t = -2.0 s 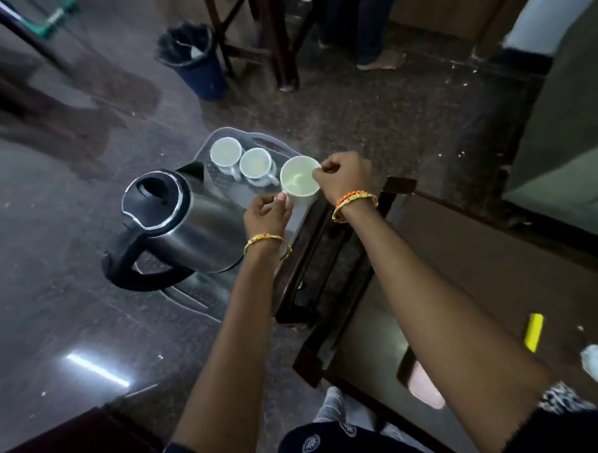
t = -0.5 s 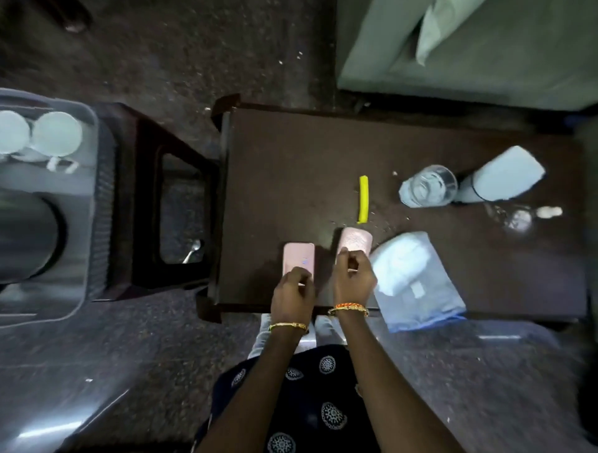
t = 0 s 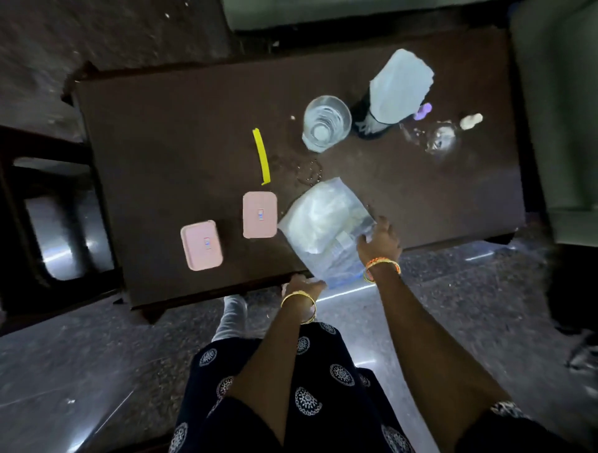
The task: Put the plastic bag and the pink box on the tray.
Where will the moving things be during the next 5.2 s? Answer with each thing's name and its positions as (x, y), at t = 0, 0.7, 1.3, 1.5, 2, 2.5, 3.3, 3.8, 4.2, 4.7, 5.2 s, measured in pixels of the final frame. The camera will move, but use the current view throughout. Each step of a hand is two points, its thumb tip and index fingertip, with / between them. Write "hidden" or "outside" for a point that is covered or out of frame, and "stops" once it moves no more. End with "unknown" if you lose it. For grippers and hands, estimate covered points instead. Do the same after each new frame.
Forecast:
clear plastic zip bag: (327, 230) (363, 268) (316, 275) (308, 283) (253, 270) (47, 298) outside outside outside outside outside
left hand: (330, 283)/(315, 288) (278, 258)/(298, 235) (245, 238)/(251, 261) (239, 255)/(218, 227) (215, 249)/(202, 251) (13, 261)/outside outside outside outside outside outside
right hand: (363, 238)/(379, 220) (397, 237)/(380, 226) (359, 227)/(373, 231) (348, 234)/(360, 222) (301, 229)/(306, 220) (95, 283)/(105, 251) outside outside outside outside outside

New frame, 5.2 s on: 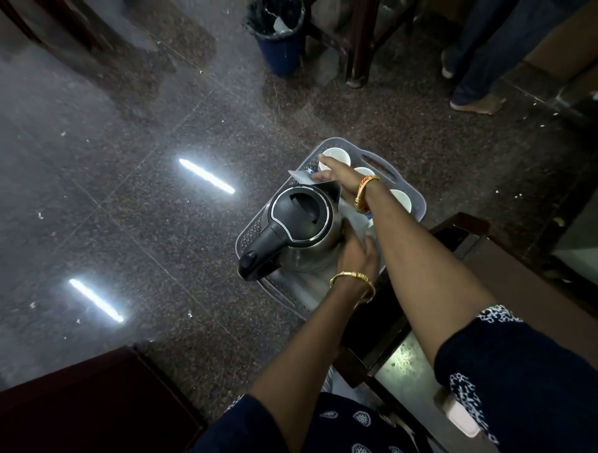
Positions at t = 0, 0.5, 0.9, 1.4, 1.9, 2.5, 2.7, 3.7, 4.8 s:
clear plastic zip bag: (348, 207) (311, 180) (333, 190) (342, 204) stops
pink lidded box: (462, 416) (462, 416) (462, 416) (462, 416) (472, 409) (475, 410) (468, 399) (354, 280) (364, 256)
pink lidded box: (539, 435) (539, 435) (539, 435) (539, 435) (533, 440) (526, 434) (530, 432) (373, 262) (376, 240)
left hand: (370, 230)/(347, 213) (372, 234)/(353, 208) (381, 231)/(360, 194) (499, 381)/(494, 382) (461, 418)/(442, 400) (458, 409)/(447, 402) (452, 398)/(442, 391) (339, 260)/(345, 260) (371, 250)/(363, 256)
right hand: (317, 159)/(309, 181) (318, 156)/(312, 185) (395, 187)/(388, 185) (541, 387)/(549, 411) outside (528, 445)/(529, 449) (533, 450)/(531, 448) (380, 273)/(392, 282) (391, 250)/(392, 260)

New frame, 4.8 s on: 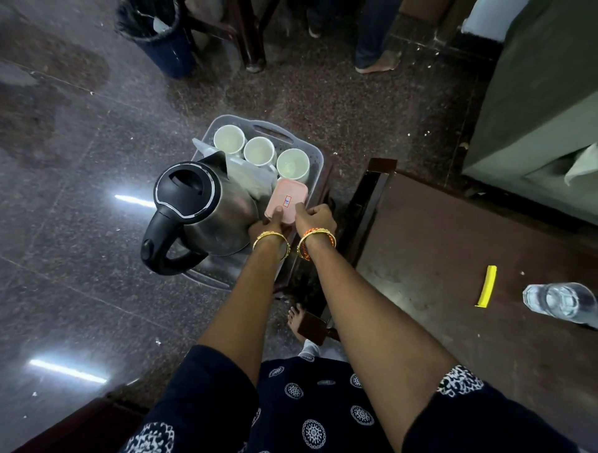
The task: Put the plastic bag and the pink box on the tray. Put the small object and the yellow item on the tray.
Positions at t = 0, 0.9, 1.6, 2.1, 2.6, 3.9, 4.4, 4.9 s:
small purple-capped bottle: outside outside hidden hidden (586, 367) hidden (275, 251) (272, 251)
small white-capped bottle: outside outside outside outside (588, 381) hidden hidden (275, 241)
left hand: (285, 211)/(283, 220) (481, 323)/(477, 325) outside outside (597, 371)/(581, 358) unknown
right hand: (299, 204)/(304, 213) (531, 322)/(540, 341) outside outside outside/(590, 388) (277, 244)/(280, 238) unknown

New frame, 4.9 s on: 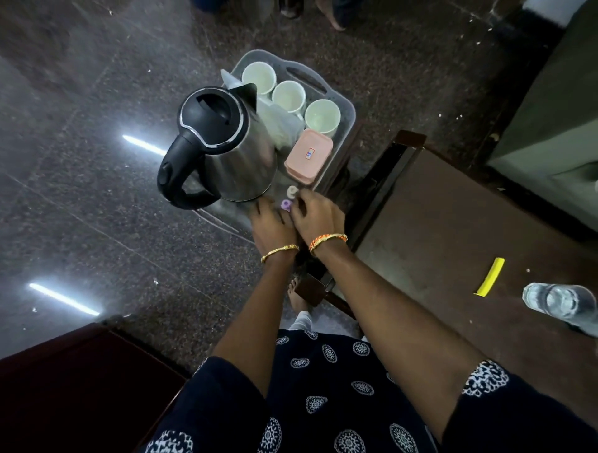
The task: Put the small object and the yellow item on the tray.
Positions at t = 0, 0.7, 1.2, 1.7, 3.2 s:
small white-capped bottle: (292, 192) (311, 198) (311, 198) (311, 198) hidden
yellow sealing clip: (490, 277) (490, 277) (495, 274) (443, 275) (265, 214)
left hand: (281, 207)/(273, 203) (449, 300)/(446, 296) (472, 282)/(469, 281) (418, 282)/(421, 283) (248, 232)/(245, 244)
right hand: (294, 200)/(298, 195) (474, 292)/(474, 293) (488, 282)/(488, 285) (449, 291)/(447, 282) (272, 203)/(275, 201)

